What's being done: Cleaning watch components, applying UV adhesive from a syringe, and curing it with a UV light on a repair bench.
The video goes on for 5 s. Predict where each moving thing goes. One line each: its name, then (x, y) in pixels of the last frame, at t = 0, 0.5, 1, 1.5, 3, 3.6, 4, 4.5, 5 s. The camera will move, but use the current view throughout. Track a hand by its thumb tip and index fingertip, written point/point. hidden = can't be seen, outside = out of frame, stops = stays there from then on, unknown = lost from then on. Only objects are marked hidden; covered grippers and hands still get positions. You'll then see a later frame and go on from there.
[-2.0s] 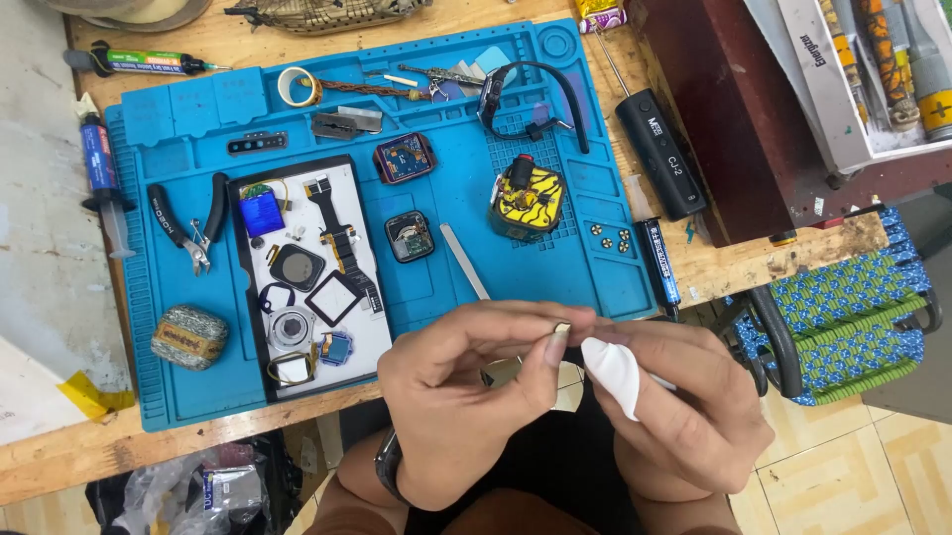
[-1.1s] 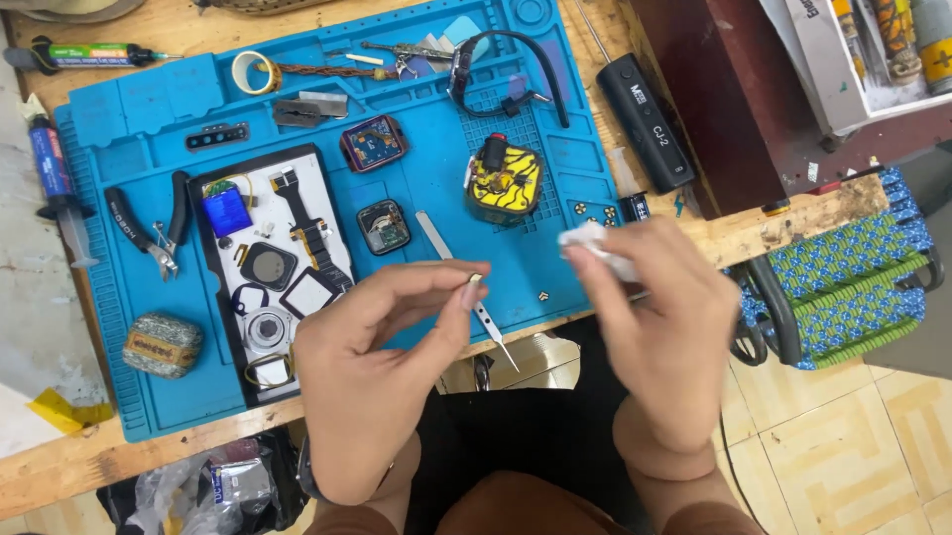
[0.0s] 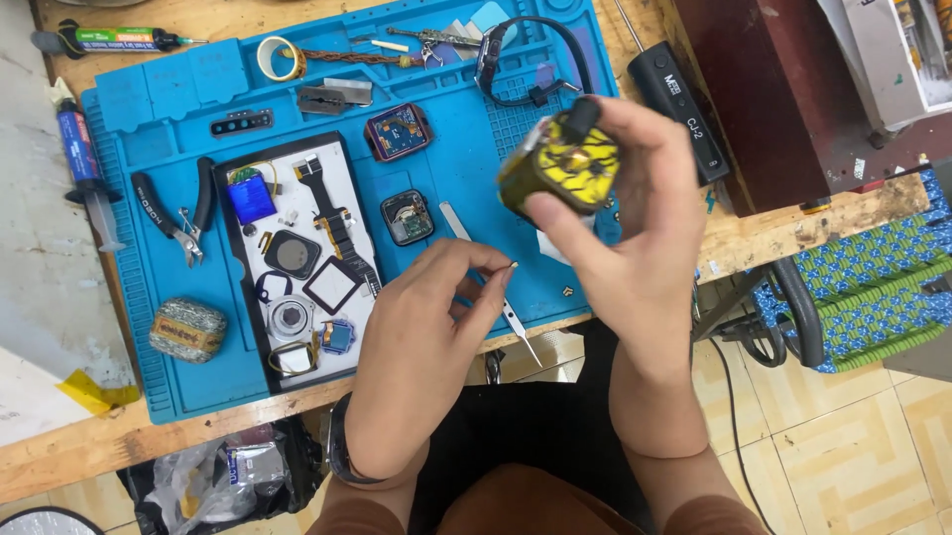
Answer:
yellow and black UV lamp: (562, 166) (592, 195) (579, 202) (593, 207) (605, 216) (607, 217) (609, 215) (614, 213) (617, 214)
tiny gold watch component: (513, 266) (526, 253) (530, 262) (536, 268) (541, 271) stops
left hand: (505, 279)/(507, 274) (517, 273)/(516, 263) (526, 278)/(522, 267) (530, 280)/(531, 267) (536, 285)/(532, 273) (538, 282)/(532, 273) (541, 284)/(536, 272) stops
right hand: (534, 196)/(595, 108) (601, 215)/(605, 131) (593, 227)/(600, 138) (608, 232)/(616, 146) (614, 243)/(623, 152) (617, 247)/(620, 153) (615, 243)/(624, 151) (633, 243)/(633, 149) (634, 243)/(638, 151)

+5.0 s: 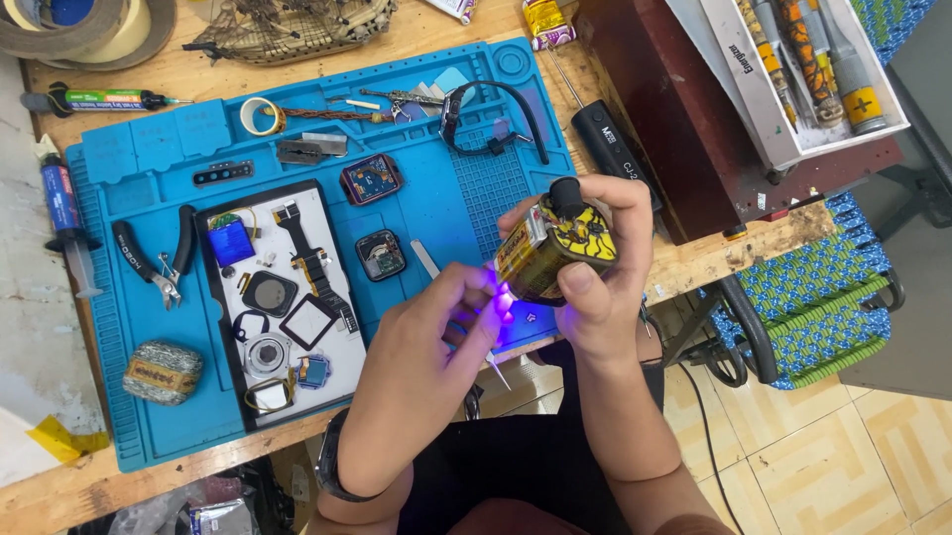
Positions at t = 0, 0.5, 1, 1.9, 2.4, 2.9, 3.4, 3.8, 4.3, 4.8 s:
right hand: (568, 267)/(571, 193) (573, 267)/(580, 194) (578, 266)/(589, 194) (585, 266)/(596, 195) (570, 273)/(592, 197) (568, 282)/(584, 202) (574, 279)/(592, 200) stops

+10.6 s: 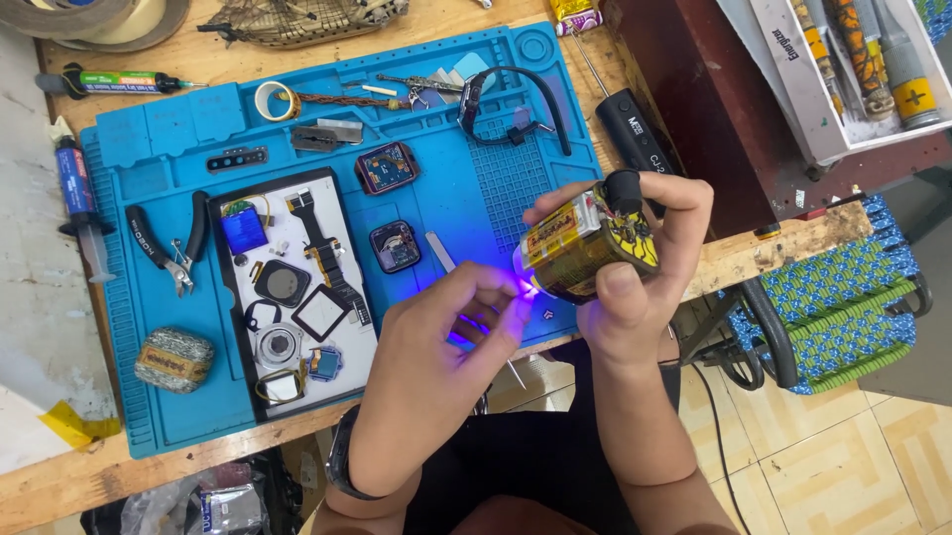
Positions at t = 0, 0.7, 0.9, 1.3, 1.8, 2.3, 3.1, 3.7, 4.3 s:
yellow and black UV lamp: (591, 242) (587, 244) (598, 250) (613, 282) (606, 256) (596, 260) (596, 255) (598, 254) (581, 275)
right hand: (607, 265)/(625, 191) (605, 274)/(622, 196) (632, 287)/(635, 197) (615, 346)/(678, 233) (627, 305)/(659, 210) (612, 304)/(647, 216) (616, 292)/(639, 208) (614, 289)/(646, 207) (595, 327)/(621, 206)

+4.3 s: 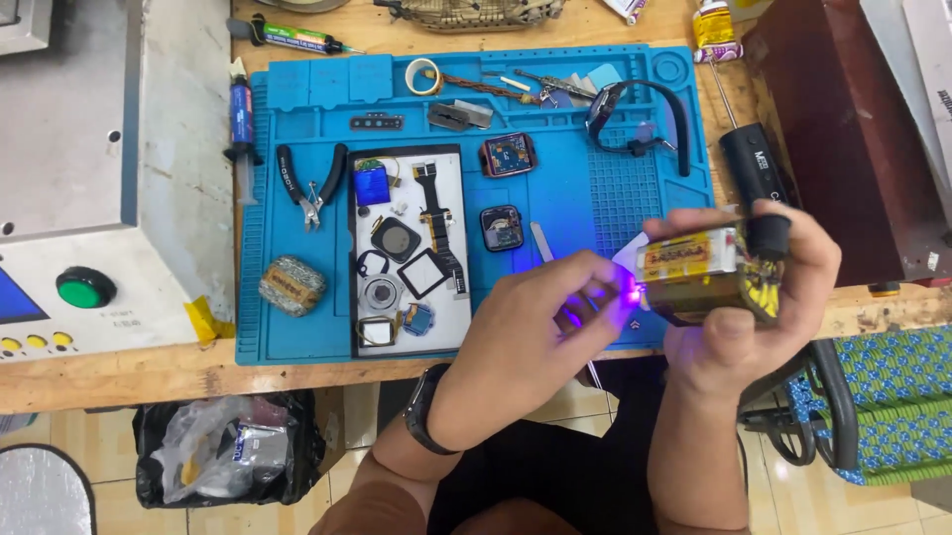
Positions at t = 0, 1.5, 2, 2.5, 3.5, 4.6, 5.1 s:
yellow and black UV lamp: (710, 273) hidden (312, 68) stops
tiny gold watch component: (635, 294) (614, 297) (621, 286) (624, 279) (645, 316) (646, 308) (651, 314)
left hand: (628, 305)/(629, 297) (606, 304)/(607, 300) (605, 304)/(614, 302) (611, 291)/(620, 287) (635, 324)/(636, 323) (646, 331)/(635, 288) (647, 319)/(651, 296)

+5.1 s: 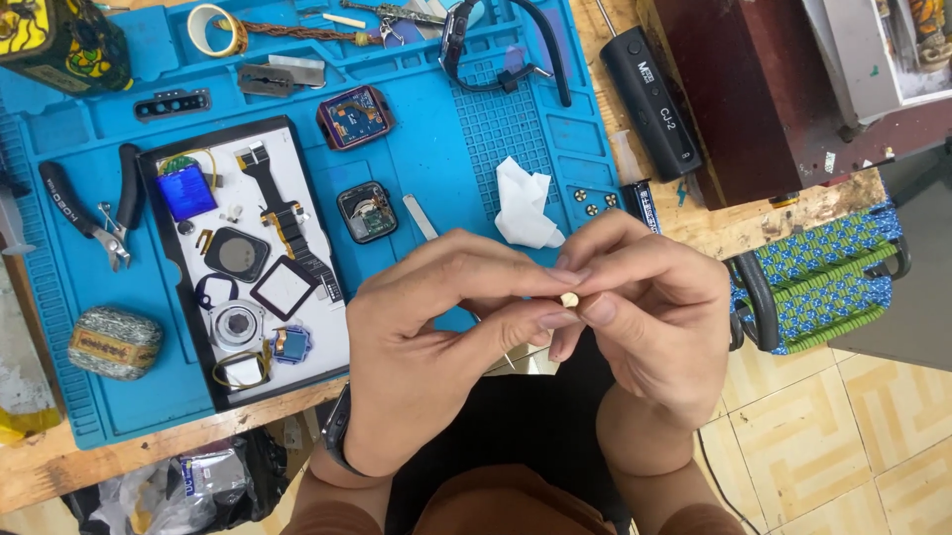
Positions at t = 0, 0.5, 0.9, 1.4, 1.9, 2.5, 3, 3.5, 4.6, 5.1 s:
tiny gold watch component: (568, 299) (574, 308) (578, 315) (584, 325) (592, 328) (591, 320) (591, 317) hidden (501, 279) (502, 278)
left hand: (563, 309)/(562, 282) (548, 288)/(570, 281) (544, 308)/(577, 309) (584, 336)/(591, 312) (583, 331)/(603, 320) (584, 327)/(599, 309) (584, 318)/(596, 305) (539, 327)/(546, 290) (488, 359)/(473, 306) (488, 356)/(471, 307)
right hand: (596, 306)/(579, 284) (589, 295)/(582, 281) (583, 315)/(595, 292) (591, 319)/(604, 284) (605, 322)/(607, 293) (607, 312)/(614, 290) (645, 291)/(630, 253) (566, 298)/(571, 273) (537, 268)/(530, 257) (506, 283)/(500, 264)

